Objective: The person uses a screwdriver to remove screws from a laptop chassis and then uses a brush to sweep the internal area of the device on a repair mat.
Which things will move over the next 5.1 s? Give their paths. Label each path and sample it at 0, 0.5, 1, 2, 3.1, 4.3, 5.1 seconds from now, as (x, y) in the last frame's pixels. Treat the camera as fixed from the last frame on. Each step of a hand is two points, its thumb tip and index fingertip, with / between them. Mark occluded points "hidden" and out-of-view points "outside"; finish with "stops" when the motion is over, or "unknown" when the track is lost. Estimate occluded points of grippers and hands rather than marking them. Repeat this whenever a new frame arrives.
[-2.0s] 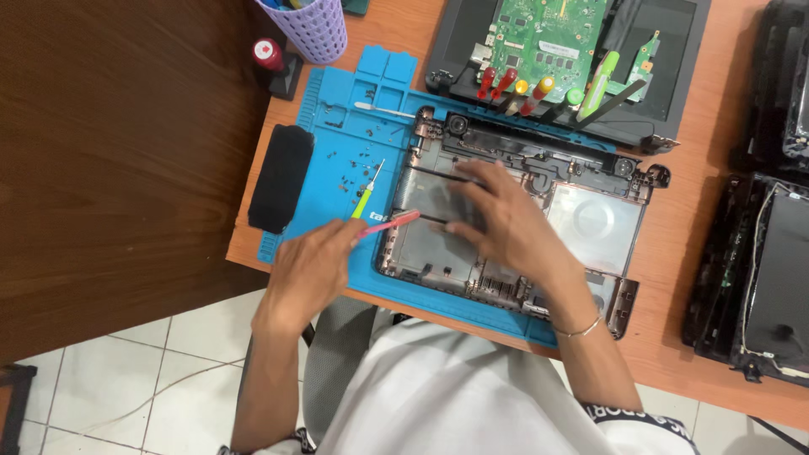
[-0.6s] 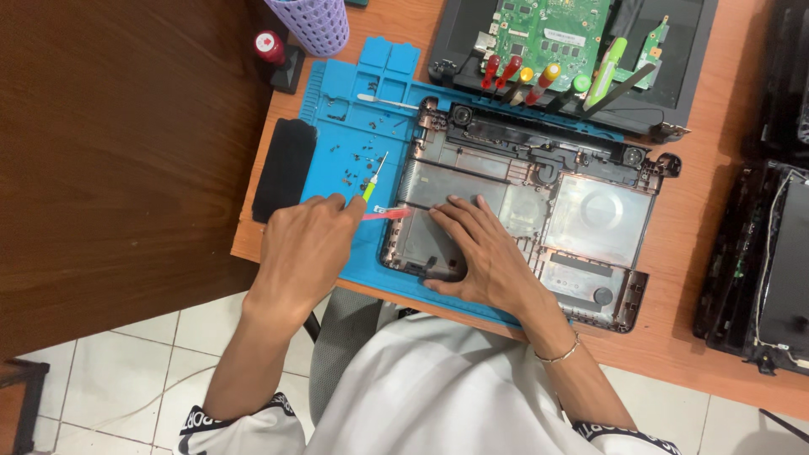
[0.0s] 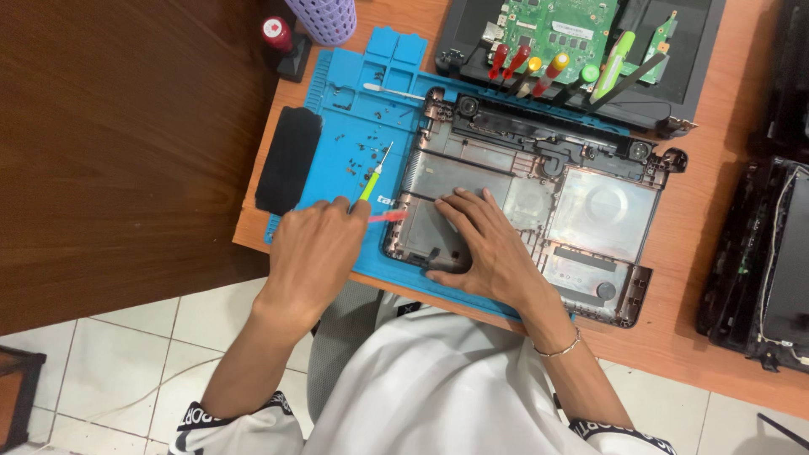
pink toothbrush: (348, 221) (343, 224) (335, 247) (342, 248) (385, 215) (372, 218) (355, 211)
left hand: (342, 227)/(345, 224) (339, 226)/(346, 214) (324, 246)/(327, 249) (332, 243)/(332, 245) (390, 227)/(383, 214) (382, 215)/(371, 217) (370, 209)/(357, 209)
right hand: (415, 275)/(425, 185) (418, 274)/(427, 188) (417, 275)/(427, 188) (428, 268)/(438, 193) (428, 283)/(441, 204) (429, 281)/(449, 198) (412, 280)/(450, 201)

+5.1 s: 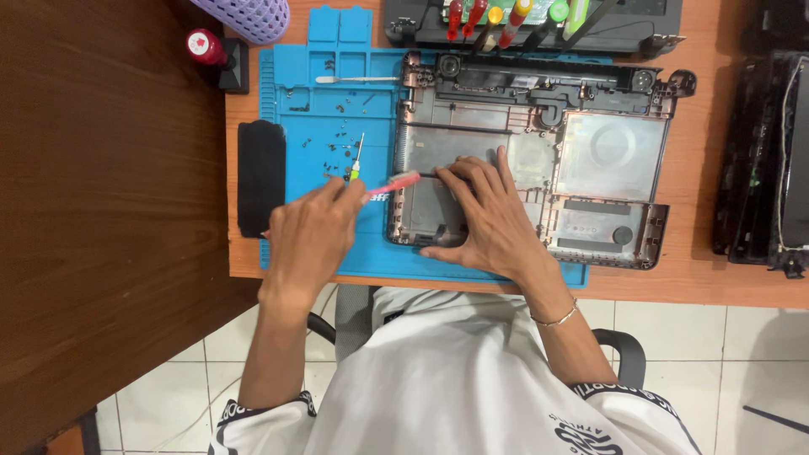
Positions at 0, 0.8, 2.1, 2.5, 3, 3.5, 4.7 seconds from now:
pink toothbrush: (346, 205) (371, 172) (410, 178) (425, 171) (438, 168) (430, 163) (428, 183)
left hand: (362, 199)/(348, 202) (385, 166)/(373, 172) (409, 182)/(420, 176) (426, 172)/(436, 171) (438, 169)/(452, 169) (432, 167)/(442, 166) (436, 183)/(439, 183)
right hand: (422, 257)/(440, 168) (493, 216)/(517, 156) (495, 218)/(520, 163) (498, 220)/(524, 165) (505, 234)/(533, 172) (505, 234)/(533, 172) (505, 234)/(521, 186)

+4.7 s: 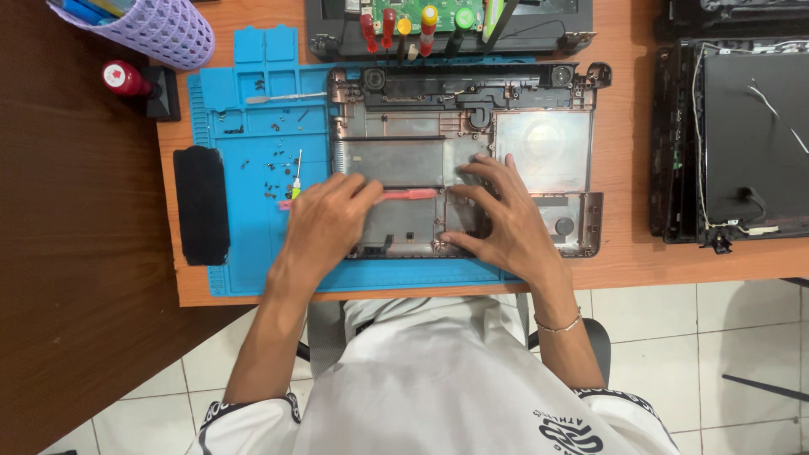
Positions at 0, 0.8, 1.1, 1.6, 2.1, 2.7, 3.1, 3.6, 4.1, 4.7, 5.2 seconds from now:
pink toothbrush: (359, 198) (354, 201) (324, 208) (315, 213) (337, 207) (368, 206) (369, 202) (370, 217) (367, 213) (372, 230) (366, 237)
left hand: (368, 198)/(369, 197) (359, 201)/(367, 198) (329, 208)/(335, 205) (332, 210)/(325, 211) (354, 204)/(346, 206) (381, 205)/(377, 205) (380, 203)/(373, 205) (382, 215)/(377, 215) (383, 212)/(374, 216) (378, 230)/(377, 232) (379, 237)/(371, 242)

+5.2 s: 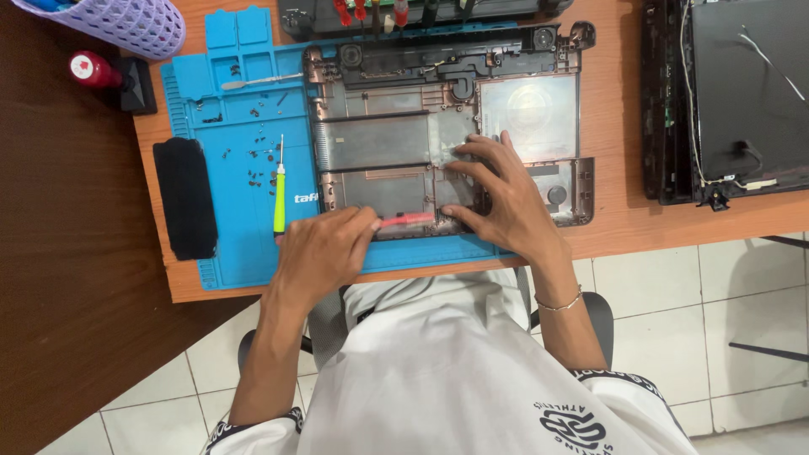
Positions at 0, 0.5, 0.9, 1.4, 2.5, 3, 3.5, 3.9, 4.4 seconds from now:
pink toothbrush: (358, 226) (361, 228) (363, 233) (363, 231) (358, 243) (346, 234) (348, 240) (350, 235) (359, 224)

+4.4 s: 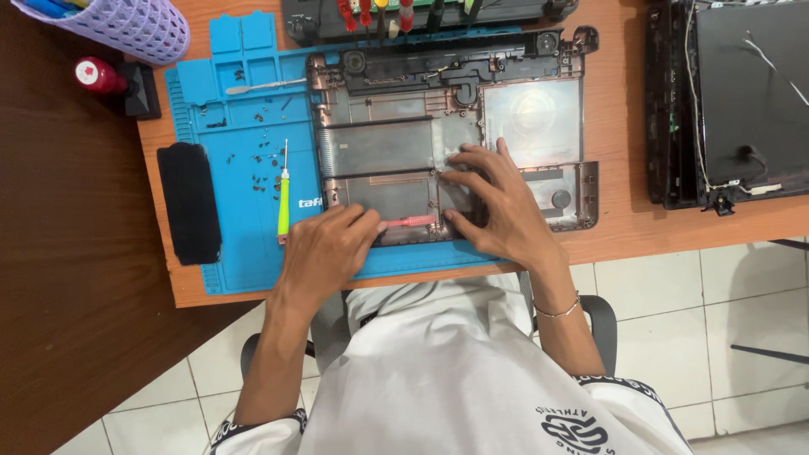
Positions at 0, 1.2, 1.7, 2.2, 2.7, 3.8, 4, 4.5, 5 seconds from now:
pink toothbrush: (359, 229) (357, 211) (348, 245) (351, 246) (355, 251) (349, 203) (355, 211) (346, 234) (336, 222)
left hand: (379, 225)/(362, 233) (360, 210)/(365, 209) (365, 243)/(357, 247) (366, 247)/(364, 243) (371, 252)/(364, 253) (359, 201)/(360, 198) (363, 209)/(362, 211) (360, 235)/(357, 235) (351, 222)/(342, 228)

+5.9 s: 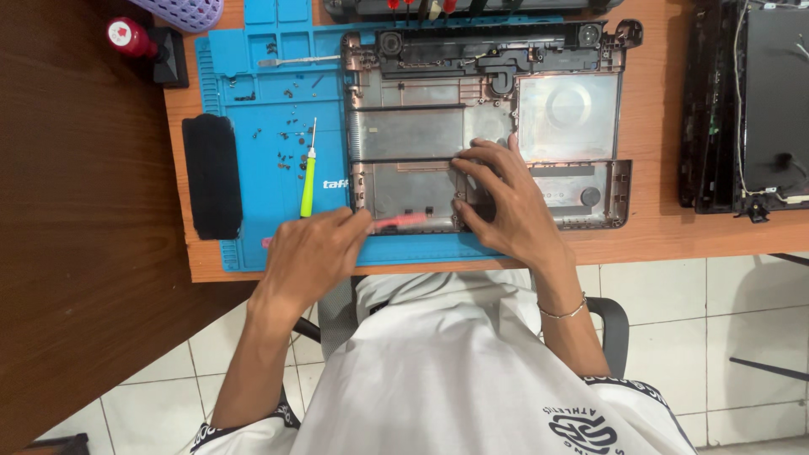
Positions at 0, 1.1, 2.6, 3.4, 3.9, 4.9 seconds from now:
pink toothbrush: (349, 229) (358, 230) (388, 216) (406, 226) (407, 227) (425, 226)
left hand: (362, 227)/(354, 232) (371, 231)/(366, 232) (392, 221)/(395, 220) (406, 233)/(419, 225) (410, 234)/(419, 226) (429, 229)/(435, 227)
right hand: (458, 206)/(454, 165) (456, 205)/(452, 164) (493, 244)/(498, 174) (505, 247)/(522, 178) stops

